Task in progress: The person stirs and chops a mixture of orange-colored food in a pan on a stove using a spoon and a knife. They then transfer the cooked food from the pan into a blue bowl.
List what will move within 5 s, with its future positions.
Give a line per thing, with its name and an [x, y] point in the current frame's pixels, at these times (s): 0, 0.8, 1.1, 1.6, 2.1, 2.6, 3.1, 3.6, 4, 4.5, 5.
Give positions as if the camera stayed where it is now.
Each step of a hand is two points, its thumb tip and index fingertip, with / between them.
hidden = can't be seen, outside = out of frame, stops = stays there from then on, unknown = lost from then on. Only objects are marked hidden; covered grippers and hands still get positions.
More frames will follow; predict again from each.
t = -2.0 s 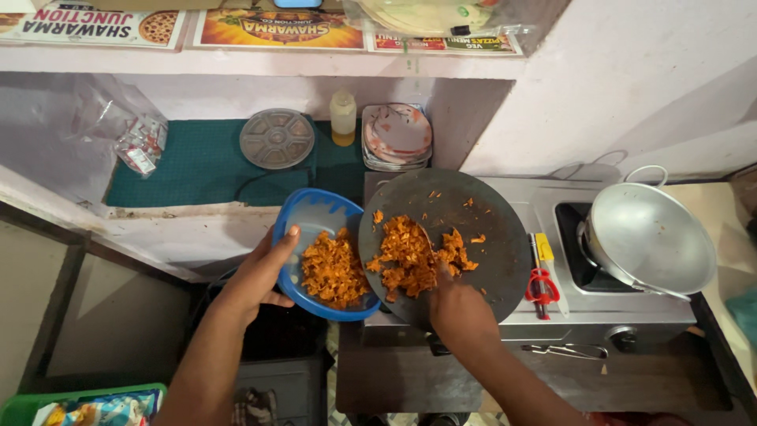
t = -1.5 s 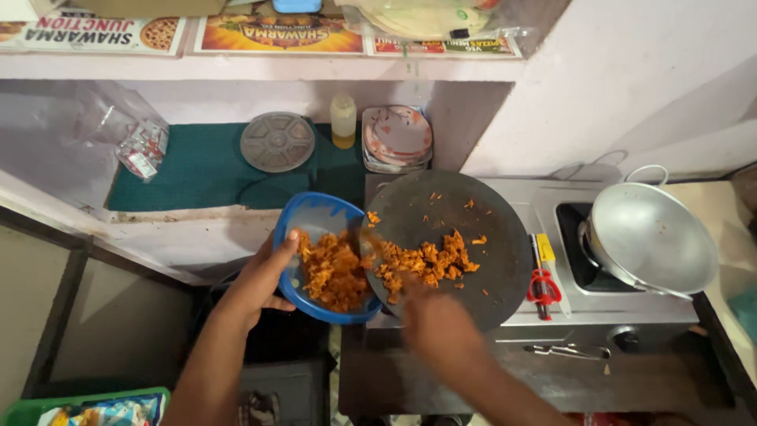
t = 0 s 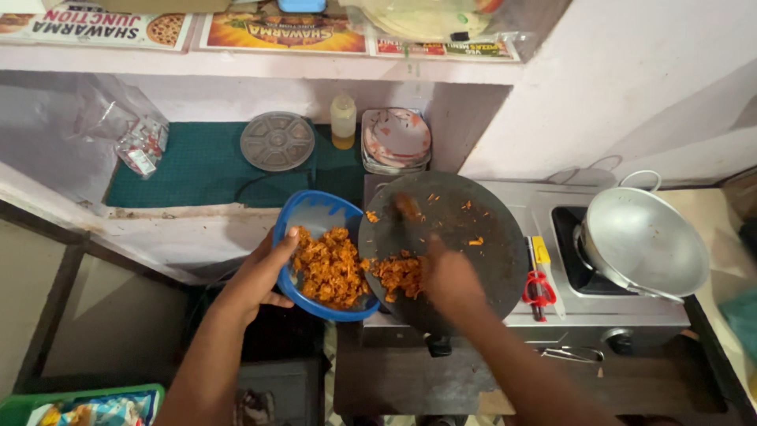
metal spoon: [415, 220] [379, 261] [522, 265] [410, 260] [392, 248] [351, 263] [494, 213] [455, 241] [470, 274] [410, 288] [447, 250]
left hand: [295, 227]/[289, 223] [298, 231]/[292, 225] [296, 234]/[292, 224] [293, 237]/[287, 227] [285, 238]/[285, 234] [289, 239]/[290, 232] [291, 238]/[289, 230] [288, 235]/[288, 233] [286, 236]/[289, 230] [293, 240]/[294, 234] [287, 241]/[288, 238]
right hand: [425, 258]/[435, 239] [416, 305]/[406, 281] [536, 307]/[533, 283] [419, 304]/[415, 275] [424, 294]/[415, 262] [385, 317]/[377, 289] [506, 241]/[506, 227] [485, 285]/[480, 275] [498, 319]/[493, 300] [405, 335]/[399, 321] [470, 293]/[470, 270]

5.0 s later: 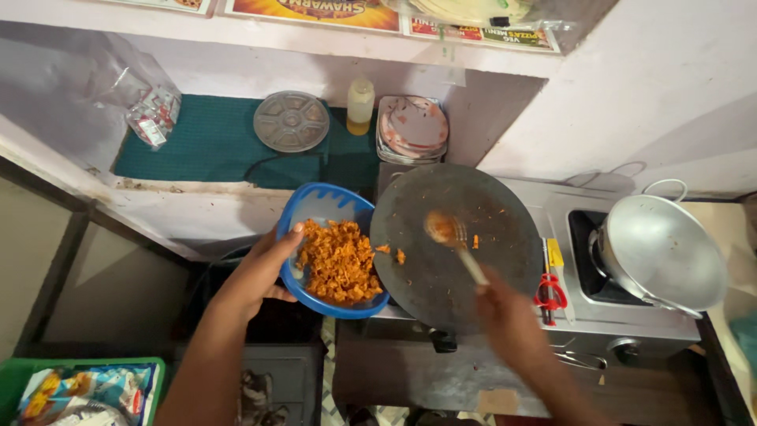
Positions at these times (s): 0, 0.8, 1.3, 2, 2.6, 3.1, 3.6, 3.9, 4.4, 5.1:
blue plastic bowl: [332, 251] [318, 252] [293, 305] [326, 303] [302, 314] [303, 315] [304, 314] [299, 312] [300, 307] [323, 362]
metal spoon: [458, 245] [370, 245] [357, 252] [360, 281] [539, 301] [499, 217] [436, 195] [418, 290] [433, 275] [471, 221]
orange cooked food mixture: [339, 260] [326, 260] [307, 302] [323, 301] [301, 310] [302, 312] [304, 317] [300, 315] [300, 309] [322, 361]
left hand: [297, 227]/[297, 223] [278, 244]/[283, 233] [240, 333]/[257, 307] [261, 326]/[292, 306] [250, 324]/[263, 314] [255, 324]/[263, 314] [253, 317]/[269, 305] [246, 310]/[263, 302] [248, 304]/[266, 296] [269, 368]/[264, 365]
right hand: [480, 290]/[480, 267] [405, 288]/[399, 267] [402, 296]/[394, 271] [432, 315]/[409, 289] [575, 348]/[569, 332] [532, 252]/[527, 243] [469, 223]/[458, 210] [482, 299]/[451, 276] [505, 296]/[478, 273] [511, 258]/[501, 246]

